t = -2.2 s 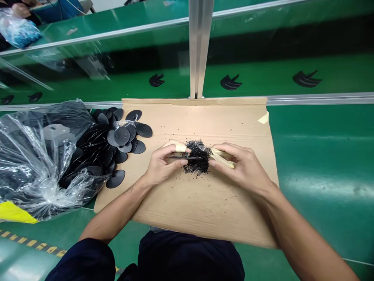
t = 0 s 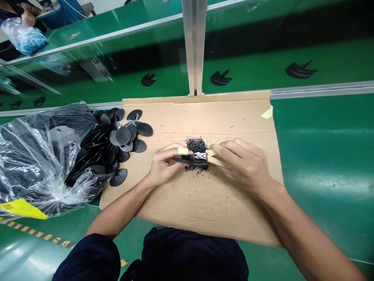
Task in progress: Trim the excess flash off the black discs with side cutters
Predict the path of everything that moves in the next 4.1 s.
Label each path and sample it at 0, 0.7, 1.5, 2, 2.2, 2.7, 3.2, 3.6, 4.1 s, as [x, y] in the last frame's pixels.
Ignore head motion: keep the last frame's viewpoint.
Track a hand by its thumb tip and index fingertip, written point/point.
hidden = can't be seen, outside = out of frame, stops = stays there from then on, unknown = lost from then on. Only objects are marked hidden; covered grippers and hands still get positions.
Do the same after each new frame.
side cutters with cream handles: [210, 158] [215, 151] [225, 142] [222, 148] [222, 146] [237, 142] [236, 140] [228, 147] [225, 151]
black disc assembly: [191, 162] [132, 110] [122, 81] [109, 89] stops
curved black pronged piece: [148, 80] [148, 80] [148, 80] [131, 54] [121, 22] [211, 157] [213, 157] [207, 163] [206, 169]
black oval disc: [145, 130] [145, 130] [145, 130] [145, 130] [145, 130] [145, 130] [147, 129] [185, 149] [199, 158]
left hand: [189, 161]/[193, 153] [153, 106]/[164, 109] [126, 86]/[123, 84] [149, 81]/[150, 76] [154, 74]/[155, 71] [211, 145]/[210, 139] [145, 131]/[146, 122] [185, 143]/[181, 137] [199, 154]/[193, 147]
right hand: [211, 153]/[208, 150] [217, 151]/[214, 143] [230, 144]/[222, 124] [226, 144]/[219, 137] [228, 145]/[219, 138] [213, 149]/[214, 141] [213, 145]/[216, 143] [208, 152]/[217, 152] [205, 157]/[213, 153]

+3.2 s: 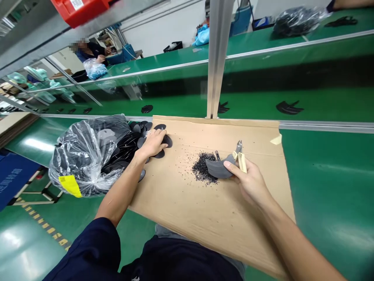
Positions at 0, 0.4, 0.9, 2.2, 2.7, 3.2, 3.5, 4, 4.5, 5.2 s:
side cutters with cream handles: [241, 158] [234, 163] [232, 166] [227, 166] [225, 167] [223, 178] [221, 181] [221, 181] [228, 179] [223, 172]
curved black pronged piece: [221, 168] [216, 173] [215, 178] [213, 181] [212, 180] [205, 173] [203, 173] [204, 173] [204, 172] [201, 168]
black oval disc: [167, 141] [198, 159] [209, 169] [210, 172] [210, 172] [204, 173] [202, 174] [204, 175] [204, 174] [200, 170]
left hand: [165, 143]/[167, 136] [199, 155]/[196, 150] [210, 166]/[205, 160] [209, 171]/[206, 163] [210, 171]/[207, 161] [211, 175]/[213, 170] [208, 177]/[214, 167] [208, 176]/[214, 169] [209, 176]/[214, 165] [208, 172]/[209, 165]
right hand: [222, 159]/[225, 159] [217, 165]/[225, 167] [214, 167]/[222, 167] [212, 171]/[213, 166] [212, 170]/[214, 169] [216, 174]/[217, 174] [215, 175]/[213, 177] [215, 174]/[212, 177] [215, 175]/[215, 176] [220, 171]/[216, 168]

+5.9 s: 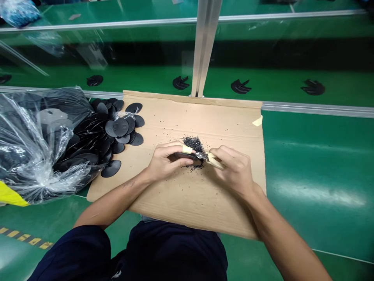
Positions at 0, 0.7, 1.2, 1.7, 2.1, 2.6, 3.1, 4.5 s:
side cutters with cream handles: [210, 158] [213, 154] [214, 165] [213, 157] [213, 157] [211, 158] [214, 152] [216, 158]
curved black pronged piece: [187, 157] [188, 152] [192, 155] [193, 157] [193, 157] [192, 157] [192, 152] [146, 81]
black oval disc: [186, 158] [187, 153] [192, 156] [192, 158] [192, 159] [191, 159] [192, 153] [146, 81]
left hand: [195, 160]/[196, 153] [191, 154]/[192, 146] [182, 149]/[193, 146] [185, 153]/[198, 150] [188, 155]/[199, 151] [187, 156]/[197, 152] [189, 154]/[195, 146] [149, 76]/[152, 76]
right hand: [214, 154]/[206, 156] [206, 153]/[205, 149] [207, 159]/[206, 158] [213, 151]/[207, 151] [214, 150]/[209, 150] [213, 154]/[207, 156] [215, 149]/[208, 147] [219, 151]/[212, 146]

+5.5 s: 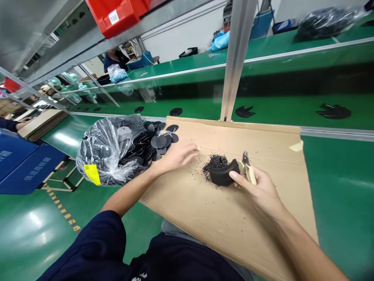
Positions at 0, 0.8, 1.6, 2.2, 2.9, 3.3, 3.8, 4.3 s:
side cutters with cream handles: [248, 168] [242, 172] [238, 180] [236, 187] [238, 187] [239, 188] [235, 186] [235, 176]
curved black pronged piece: [223, 173] [221, 177] [220, 177] [220, 174] [219, 174] [217, 176] [216, 175] [216, 170]
black oval disc: [161, 141] [219, 167] [218, 174] [218, 175] [217, 176] [215, 178] [214, 177] [214, 171]
left hand: [197, 153]/[196, 153] [216, 163]/[221, 157] [222, 174]/[225, 165] [221, 178]/[230, 169] [222, 178]/[226, 172] [214, 170]/[224, 177] [218, 173]/[222, 178] [218, 173]/[224, 167]
right hand: [228, 170]/[237, 176] [224, 171]/[226, 169] [226, 173]/[225, 174] [233, 179]/[225, 177] [227, 181]/[225, 178] [228, 180]/[225, 181] [228, 180]/[225, 181] [237, 173]/[229, 168]

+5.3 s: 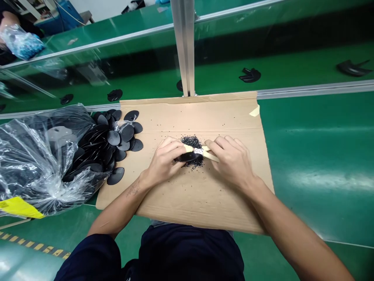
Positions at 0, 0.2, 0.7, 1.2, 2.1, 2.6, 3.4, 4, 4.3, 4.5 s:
side cutters with cream handles: [206, 153] [210, 149] [209, 170] [209, 156] [208, 154] [209, 160] [204, 165] [207, 164] [229, 146] [220, 148]
curved black pronged piece: [187, 157] [183, 152] [189, 158] [189, 157] [191, 159] [188, 156] [158, 86] [136, 91] stops
black oval disc: [186, 158] [182, 152] [189, 159] [188, 159] [190, 160] [187, 157] [158, 86] [136, 91] stops
curved black pronged piece: [180, 86] [180, 86] [180, 86] [180, 86] [180, 86] [180, 86] [180, 86] [175, 66] hidden [194, 161]
left hand: [189, 155]/[194, 151] [186, 152]/[189, 147] [182, 154]/[193, 151] [187, 157]/[193, 153] [186, 158]/[195, 153] [183, 154]/[194, 150] [155, 81]/[151, 85] [164, 74]/[167, 73] [159, 79]/[156, 76] [189, 146]/[188, 139]
right hand: [211, 147]/[204, 145] [207, 149]/[203, 145] [200, 164]/[196, 162] [208, 150]/[203, 148] [214, 146]/[206, 144] [206, 155]/[200, 154] [208, 155]/[201, 154] [211, 155]/[201, 153] [213, 143]/[207, 131] [203, 150]/[200, 143]

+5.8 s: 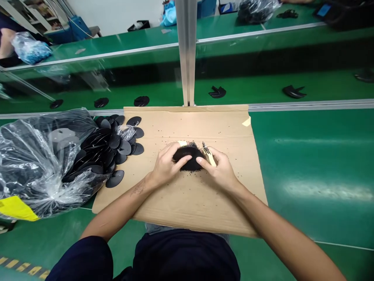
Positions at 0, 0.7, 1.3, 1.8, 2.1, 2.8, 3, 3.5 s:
side cutters with cream handles: [209, 155] [212, 153] [205, 160] [205, 160] [205, 160] [209, 166] [212, 168] [205, 177]
black oval disc: [187, 155] [174, 146] [184, 157] [187, 158] [187, 158] [186, 160] [188, 162] [191, 169]
left hand: [189, 155]/[188, 148] [178, 145]/[174, 139] [186, 152]/[189, 145] [189, 152]/[192, 147] [189, 153]/[192, 148] [193, 161]/[191, 150] [192, 162]/[192, 152] [188, 165]/[193, 160]
right hand: [194, 155]/[197, 156] [200, 153]/[200, 152] [192, 159]/[196, 162] [192, 160]/[193, 159] [192, 160]/[192, 159] [195, 161]/[196, 163] [199, 162]/[197, 164] [200, 168]/[194, 167]

